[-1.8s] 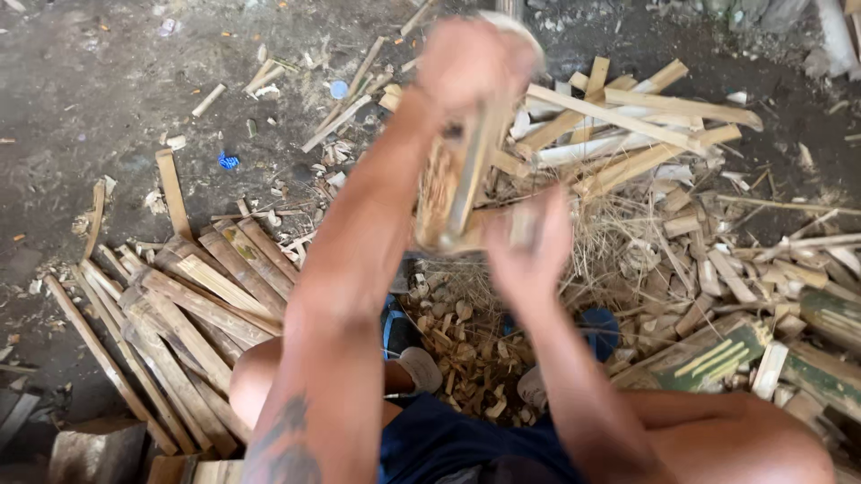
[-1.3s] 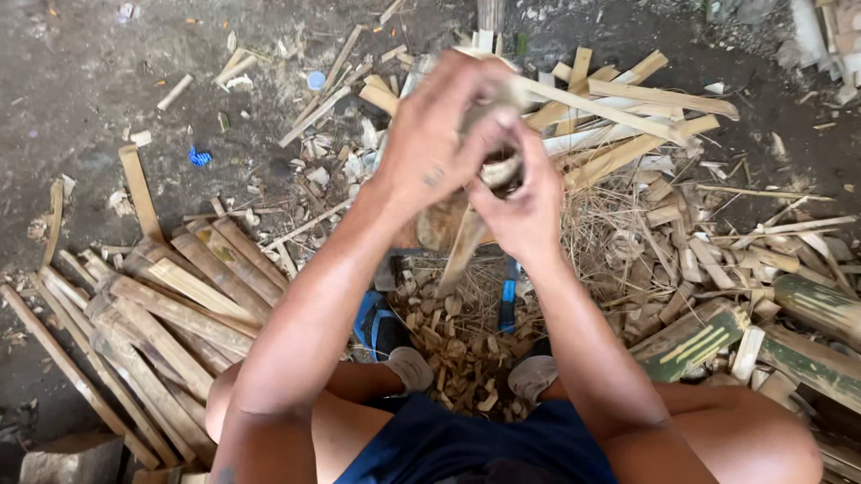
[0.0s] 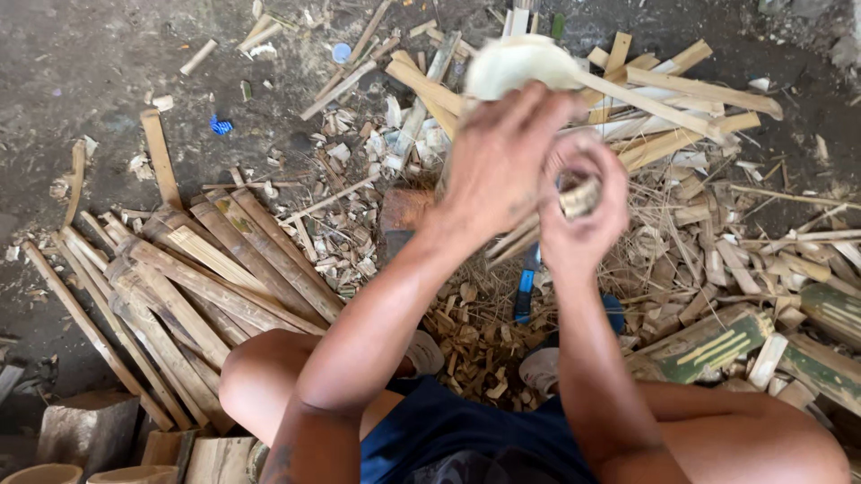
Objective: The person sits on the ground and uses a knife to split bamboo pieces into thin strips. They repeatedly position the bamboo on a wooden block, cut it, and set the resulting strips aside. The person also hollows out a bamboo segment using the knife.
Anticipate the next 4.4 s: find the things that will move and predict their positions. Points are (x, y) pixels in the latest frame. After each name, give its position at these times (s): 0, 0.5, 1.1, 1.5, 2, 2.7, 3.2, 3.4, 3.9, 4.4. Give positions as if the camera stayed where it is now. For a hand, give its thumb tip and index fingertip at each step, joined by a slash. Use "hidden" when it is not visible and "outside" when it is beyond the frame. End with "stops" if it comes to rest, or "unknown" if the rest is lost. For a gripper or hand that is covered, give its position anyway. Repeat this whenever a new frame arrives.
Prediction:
split bamboo segment: (504, 114) (512, 147) (518, 132) (398, 125) (201, 73) (225, 74) (469, 140) (442, 127) (452, 162) (469, 149)
bunch of brown bamboo strips: (538, 222) (570, 198) (545, 191) (523, 243) (368, 178) (347, 156) stops
bunch of pale bamboo strips: hidden hidden hidden hidden hidden hidden hidden (474, 151) (544, 233) (496, 212)
left hand: (587, 135)/(569, 111) (582, 88)/(567, 87) (586, 29)/(585, 39) (347, 17)/(344, 30) (151, 71)/(164, 89) (246, 102)/(253, 114) (540, 82)/(528, 78) (511, 28)/(504, 39) (523, 110)/(491, 112) (536, 112)/(537, 102)
right hand: (549, 180)/(577, 166) (563, 129)/(559, 101) (520, 136)/(555, 122) (539, 231)/(573, 212) (475, 98)/(486, 96) (397, 143)/(394, 95) (499, 133)/(514, 108) (476, 132)/(500, 129) (584, 208)/(600, 207) (504, 144)/(524, 133)

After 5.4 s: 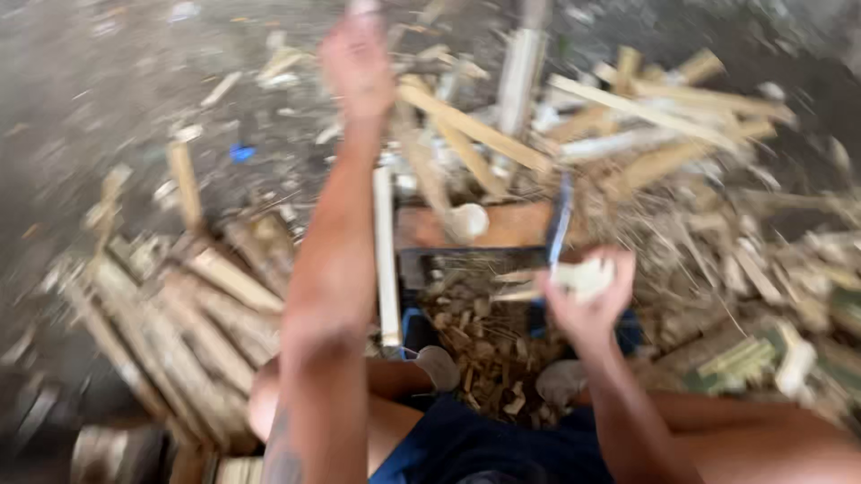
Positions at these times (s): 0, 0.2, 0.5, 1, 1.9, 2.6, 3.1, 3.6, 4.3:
split bamboo segment: (417, 155) (388, 179) (221, 158) (271, 145) (483, 157) (415, 181) (406, 169) (432, 180) (315, 139)
bunch of pale bamboo strips: (552, 282) (564, 276) (474, 209) (444, 213) (385, 221) stops
pale bamboo strip with node end: hidden hidden hidden hidden (547, 172) (539, 221) (571, 224) (639, 219) (455, 209)
left hand: (371, 22)/(375, 36) (331, 92)/(338, 103) (137, 175)/(185, 168) (311, 180)/(326, 187) (496, 49)/(500, 61) (393, 135)/(327, 110) (370, 134)/(348, 125) (429, 153)/(414, 133) (377, 97)/(382, 80)
right hand: (526, 281)/(577, 261) (616, 234)/(654, 236) (543, 142)/(574, 137) (409, 169)/(415, 130) (560, 175)/(556, 189) (596, 207)/(618, 202) (678, 241)/(679, 235) (726, 199)/(755, 196) (596, 126)/(582, 141)

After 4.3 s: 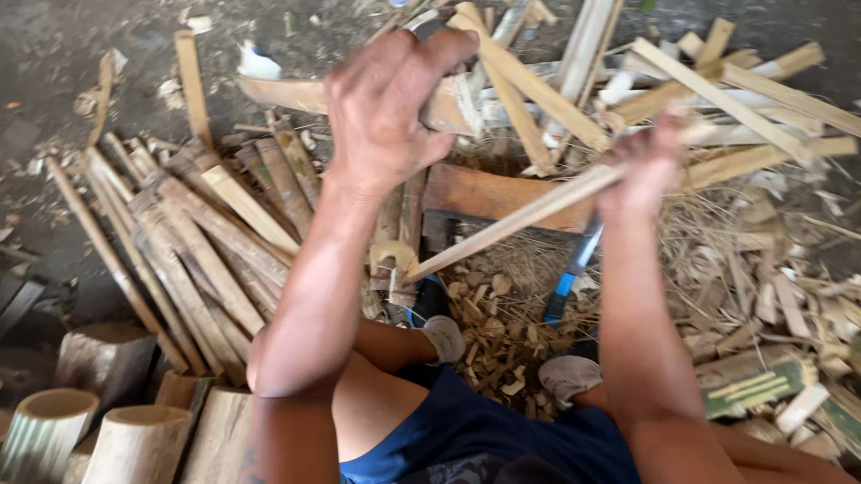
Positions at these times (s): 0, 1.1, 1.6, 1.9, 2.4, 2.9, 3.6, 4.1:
blue-handled machete: (587, 245) (603, 232) (751, 167) (755, 167) (740, 155) (761, 122) (716, 138) (567, 201)
split bamboo segment: (363, 101) (592, 149) (604, 194) (623, 213) (620, 216) (640, 207) (631, 190) (591, 173)
pale bamboo strip with node end: (531, 211) (523, 241) stops
left hand: (445, 54)/(460, 34) (621, 157)/(598, 95) (623, 223)/(628, 162) (631, 242)/(643, 181) (631, 242)/(646, 184) (640, 225)/(643, 167) (647, 0)/outside (602, 138)/(582, 108)
right hand: (674, 111)/(652, 127) (573, 273)/(585, 266) (680, 284)/(702, 223) (679, 290)/(686, 241) (675, 295)/(692, 244) (715, 275)/(734, 265) (705, 245)/(715, 236) (576, 247)/(579, 233)

